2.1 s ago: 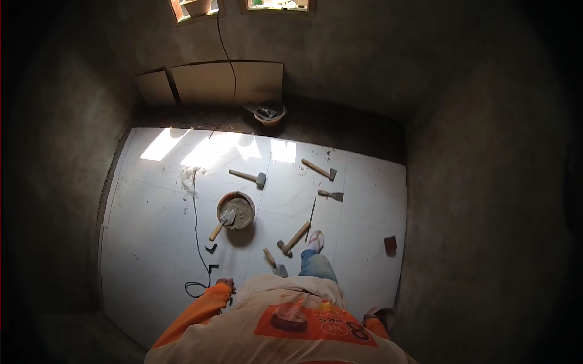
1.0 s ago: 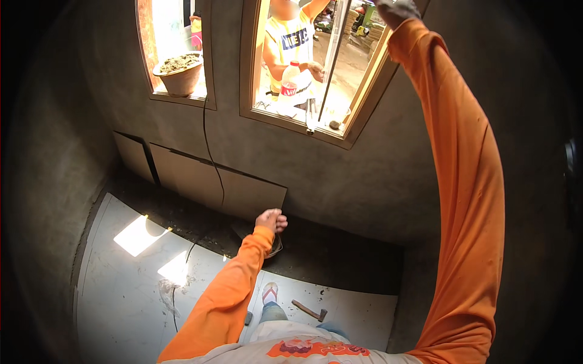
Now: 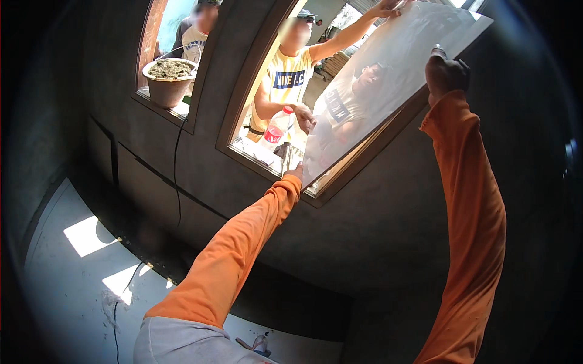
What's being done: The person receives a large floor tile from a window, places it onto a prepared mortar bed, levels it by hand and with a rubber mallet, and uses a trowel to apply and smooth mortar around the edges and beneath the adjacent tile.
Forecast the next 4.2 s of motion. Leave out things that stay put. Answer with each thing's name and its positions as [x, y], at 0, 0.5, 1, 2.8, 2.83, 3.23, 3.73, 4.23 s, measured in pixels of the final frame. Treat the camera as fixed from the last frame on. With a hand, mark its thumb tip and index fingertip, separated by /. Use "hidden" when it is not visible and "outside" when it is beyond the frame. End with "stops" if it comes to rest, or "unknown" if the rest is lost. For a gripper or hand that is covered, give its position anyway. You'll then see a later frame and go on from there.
large white marble-look floor tile: [383, 82] [449, 151] [415, 263] [371, 325] [367, 320] [329, 271] [339, 288] [316, 325]
left hand: [300, 162]/[297, 177] [302, 196]/[306, 202] [291, 235]/[301, 234] [422, 312]/[416, 302] [425, 307]/[418, 298] [444, 282]/[435, 275] [413, 264]/[401, 265] [344, 278]/[334, 280]
right hand: [441, 47]/[440, 65] [523, 228]/[515, 216] [453, 355]/[451, 338] [444, 338]/[440, 329] [441, 343]/[437, 336] [299, 339]/[291, 334] [317, 349]/[310, 337] outside

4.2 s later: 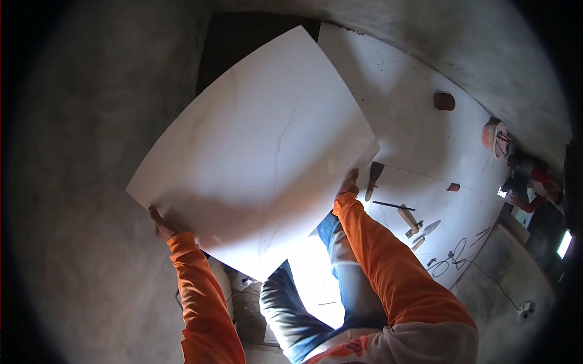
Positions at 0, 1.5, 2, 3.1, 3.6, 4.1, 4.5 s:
large white marble-look floor tile: [258, 150] [271, 151] [266, 146] [261, 149] [263, 147] [270, 144] [270, 134]
left hand: [149, 209]/[162, 206] [195, 194]/[201, 193] [186, 197]/[190, 192] [187, 198]/[193, 198] [188, 196]/[194, 196] [196, 192]/[202, 189] [212, 189]/[218, 185]
right hand: [356, 169]/[341, 174] [335, 167]/[333, 168] [337, 160]/[335, 166] [331, 73]/[332, 67] [348, 123]/[356, 118] [344, 154]/[334, 153] [340, 130]/[333, 131]

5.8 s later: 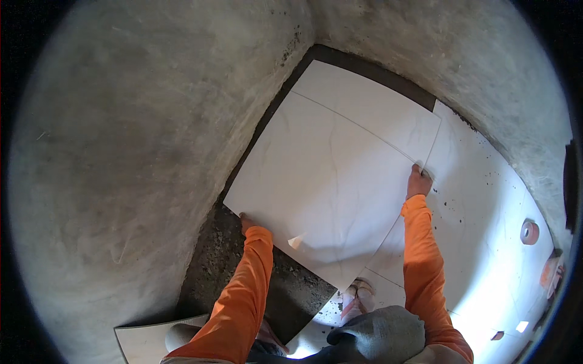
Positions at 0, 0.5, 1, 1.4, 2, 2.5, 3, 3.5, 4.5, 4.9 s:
large white marble-look floor tile: [332, 168] [329, 169] [329, 166] [326, 163] [334, 147] [328, 144] [326, 145] [328, 141] [344, 140] [342, 139]
left hand: [244, 214]/[252, 217] [242, 215]/[245, 222] [237, 224]/[247, 222] [246, 226]/[259, 227] [256, 216]/[266, 217] [252, 208]/[262, 213] [267, 215]/[252, 221] [269, 215]/[255, 218] [264, 211]/[251, 209] [239, 201]/[230, 205]
right hand: [417, 164]/[415, 172] [418, 180]/[414, 181] [426, 122]/[430, 118] [400, 97]/[410, 98] [419, 76]/[427, 82] [406, 76]/[418, 82] [418, 89]/[427, 93] [418, 85]/[427, 86] [425, 119]/[437, 119] [425, 115]/[436, 112]

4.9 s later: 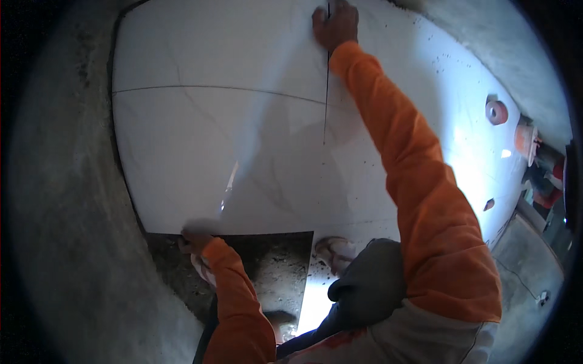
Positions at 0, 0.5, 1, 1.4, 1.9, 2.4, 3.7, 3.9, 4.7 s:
large white marble-look floor tile: [217, 111] [212, 123] [213, 122] [207, 106] [206, 104] [198, 111] [203, 100] [208, 100] [220, 102]
left hand: [182, 232]/[180, 237] [140, 219]/[153, 228] [139, 202]/[153, 208] [170, 219]/[187, 222] [158, 217]/[180, 223] [166, 219]/[184, 225] [205, 216]/[221, 223] [210, 212]/[222, 221] [209, 232]/[210, 216]
right hand: [312, 11]/outside [306, 25]/[326, 10] [298, 47]/[323, 28] [296, 36]/[320, 14] outside outside [333, 81]/[329, 70] [349, 107]/[349, 92] [337, 209]/[355, 188]

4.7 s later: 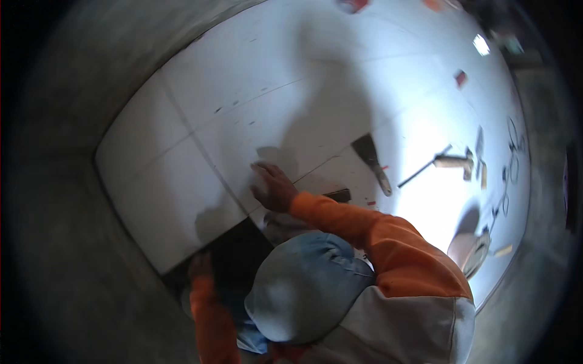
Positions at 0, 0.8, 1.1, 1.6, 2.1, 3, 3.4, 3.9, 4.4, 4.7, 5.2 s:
large white marble-look floor tile: [169, 177] [153, 173] stops
rubber mallet with wooden handle: hidden [417, 278] [417, 278] [417, 278] [410, 277] [349, 102] [169, 148] [147, 125] [143, 128] [119, 120] [103, 159]
left hand: [214, 263]/[210, 251] [208, 266]/[197, 255] [220, 245]/[208, 234] [213, 229]/[199, 215] [222, 198]/[205, 184] [178, 199]/[155, 196] [169, 178]/[153, 185] [164, 173]/[145, 178] [166, 170]/[147, 177] [162, 173]/[143, 169] [143, 185]/[131, 196]
right hand: [258, 192]/[259, 168] [351, 246]/[353, 243] [352, 235]/[357, 233] [359, 222]/[363, 217] [414, 265]/[415, 267] [347, 129]/[353, 130] [202, 165]/[203, 155] [169, 146]/[179, 142] [167, 142]/[179, 139] [145, 142]/[154, 135] [126, 164]/[138, 160]

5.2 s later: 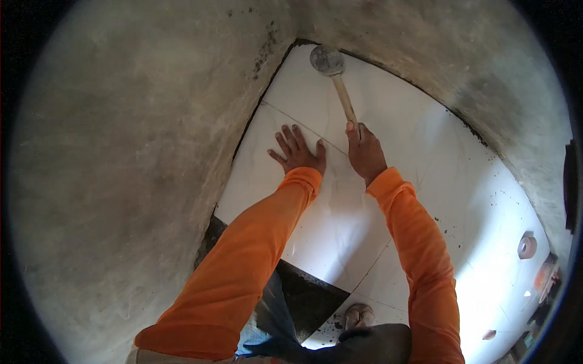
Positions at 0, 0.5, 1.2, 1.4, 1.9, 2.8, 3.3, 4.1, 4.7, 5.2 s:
rubber mallet with wooden handle: [334, 75] [352, 84] [375, 133] [384, 130] [387, 139] [364, 205] [365, 216] [370, 192] [435, 250] [438, 254]
left hand: [317, 142]/[292, 126] [320, 141]/[295, 124] [334, 199]/[321, 175] [334, 197]/[320, 173] [335, 197]/[321, 174] [324, 235]/[314, 214] [325, 238]/[313, 218] unknown
right hand: [349, 124]/[353, 131] [365, 120]/[367, 133] [375, 194]/[377, 194] [380, 195]/[382, 191] [397, 183]/[395, 191] [381, 259]/[387, 258] [382, 265]/[392, 262] [388, 242]/[396, 240] [425, 294]/[431, 295] [419, 335]/[428, 334]

